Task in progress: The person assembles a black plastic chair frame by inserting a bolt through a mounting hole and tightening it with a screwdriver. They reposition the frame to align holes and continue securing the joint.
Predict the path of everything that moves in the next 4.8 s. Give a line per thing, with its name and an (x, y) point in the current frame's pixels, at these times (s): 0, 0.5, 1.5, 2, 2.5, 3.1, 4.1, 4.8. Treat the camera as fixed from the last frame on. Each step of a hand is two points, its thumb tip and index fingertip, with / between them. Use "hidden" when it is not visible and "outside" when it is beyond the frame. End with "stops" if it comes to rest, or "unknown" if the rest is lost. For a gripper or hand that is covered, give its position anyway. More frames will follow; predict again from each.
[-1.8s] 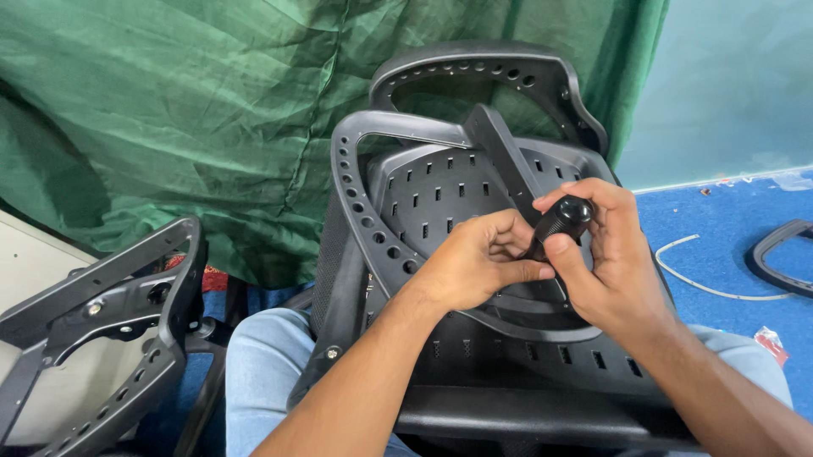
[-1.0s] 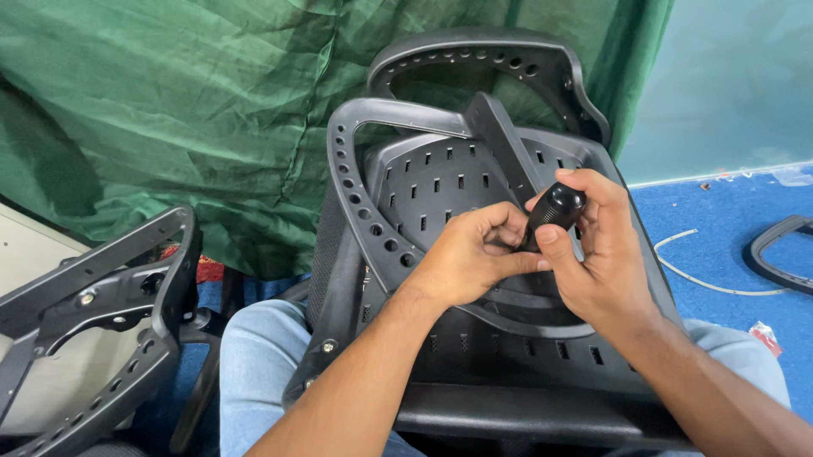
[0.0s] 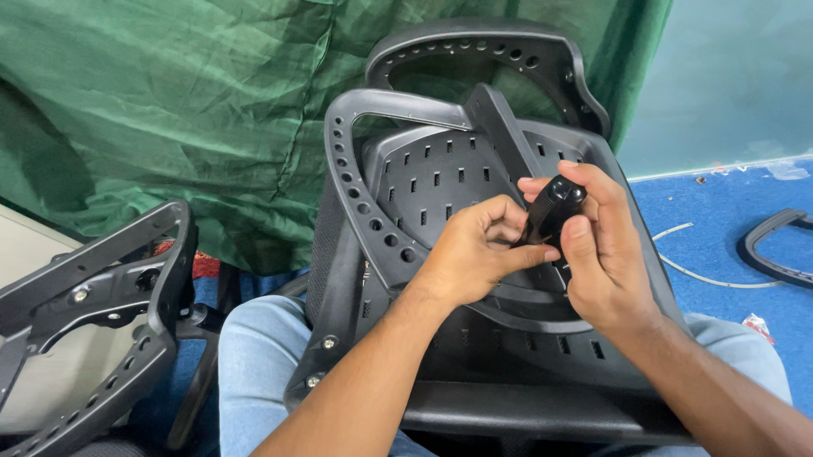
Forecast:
black-handled screwdriver: (550, 209) (552, 210) (555, 206) (558, 205) stops
left hand: (550, 256)/(536, 238) (551, 255)/(541, 240) (546, 252)/(537, 238) (550, 253)/(540, 242) (549, 244)/(549, 226) (554, 246)/(540, 233) (550, 248)/(539, 232) (549, 249)/(533, 229)
right hand: (571, 220)/(566, 170) (560, 223)/(572, 171) (550, 224)/(575, 168) (543, 225)/(580, 170) (551, 213)/(583, 156) (561, 216)/(588, 160) (559, 215)/(586, 156) (546, 218)/(579, 166)

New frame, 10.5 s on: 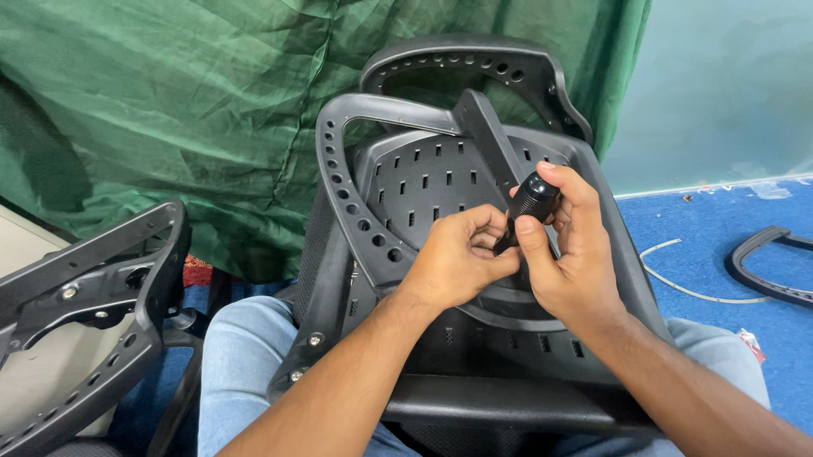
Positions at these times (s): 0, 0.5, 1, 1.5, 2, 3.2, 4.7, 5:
right hand: (521, 222)/(545, 171) (534, 207)/(553, 152) (528, 208)/(556, 162) (536, 211)/(565, 165) (529, 212)/(558, 169) (518, 218)/(561, 176) (532, 201)/(558, 155) (522, 202)/(533, 168)

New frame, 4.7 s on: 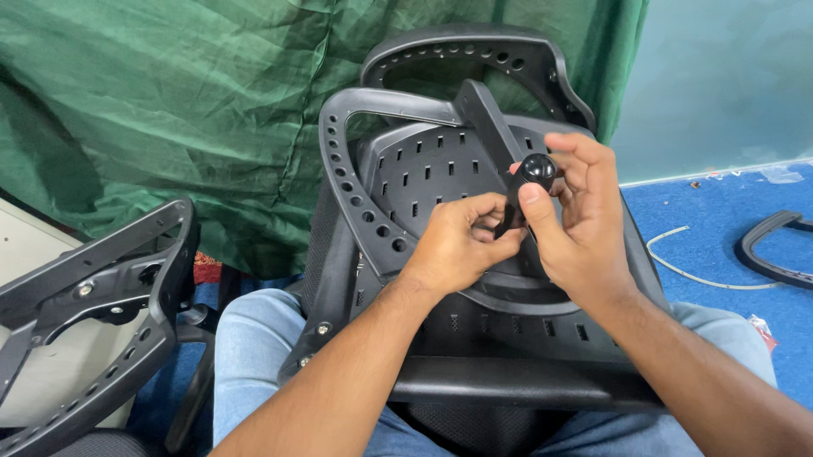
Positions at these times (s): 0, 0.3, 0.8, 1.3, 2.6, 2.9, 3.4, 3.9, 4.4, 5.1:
left hand: (521, 236)/(522, 217) (523, 234)/(516, 218) (524, 238)/(506, 220) (521, 241)/(509, 221) (516, 243)/(511, 214) (521, 236)/(505, 205) (524, 236)/(509, 221) (522, 234)/(508, 206) (518, 238)/(508, 219) (519, 237)/(506, 207)
right hand: (528, 189)/(553, 142) (518, 191)/(529, 156) (509, 202)/(547, 168) (533, 193)/(516, 167) (513, 206)/(510, 174) (501, 210)/(515, 178) (532, 196)/(528, 144) (511, 204)/(535, 167) (509, 209)/(518, 156) (510, 200)/(532, 159)

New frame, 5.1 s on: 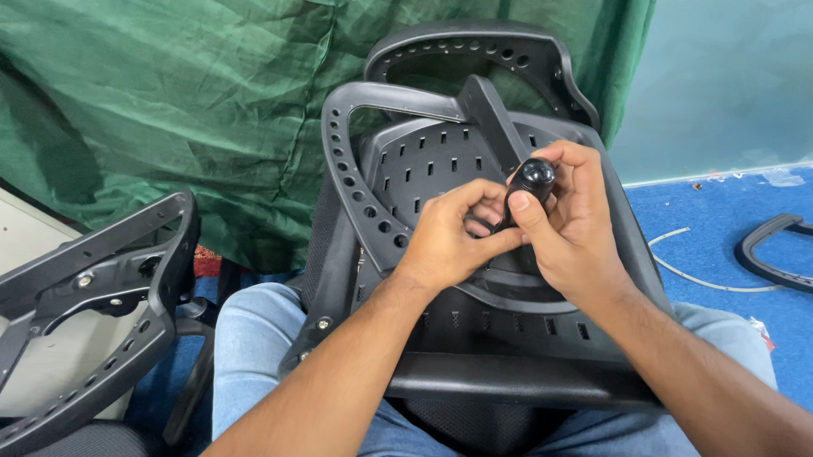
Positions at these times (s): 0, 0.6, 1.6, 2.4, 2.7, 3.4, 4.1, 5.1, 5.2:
black-handled screwdriver: (530, 185) (532, 191) (513, 179) (516, 177) (513, 177) (519, 174) (527, 173) stops
right hand: (517, 199)/(539, 158) (528, 199)/(523, 149) (530, 179)/(522, 137) (509, 190)/(520, 147) (526, 179)/(506, 151) (536, 179)/(526, 141) (510, 191)/(535, 155) (508, 192)/(535, 156) (516, 186)/(527, 151)

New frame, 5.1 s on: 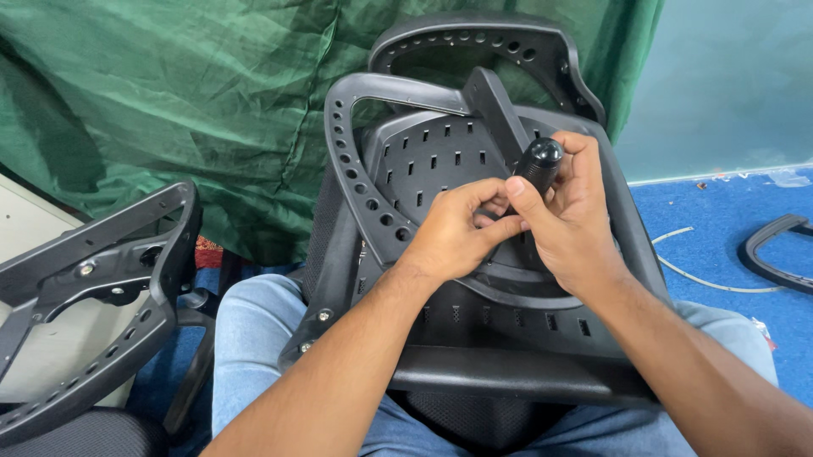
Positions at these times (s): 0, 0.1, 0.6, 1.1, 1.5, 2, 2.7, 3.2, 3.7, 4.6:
right hand: (514, 183)/(543, 147) (523, 178)/(535, 142) (524, 176)/(537, 137) (533, 184)/(535, 140) (521, 180)/(537, 139) (535, 180)/(535, 137) (522, 183)/(535, 138) (515, 183)/(536, 139) (535, 175)/(534, 136) (535, 180)/(534, 141)

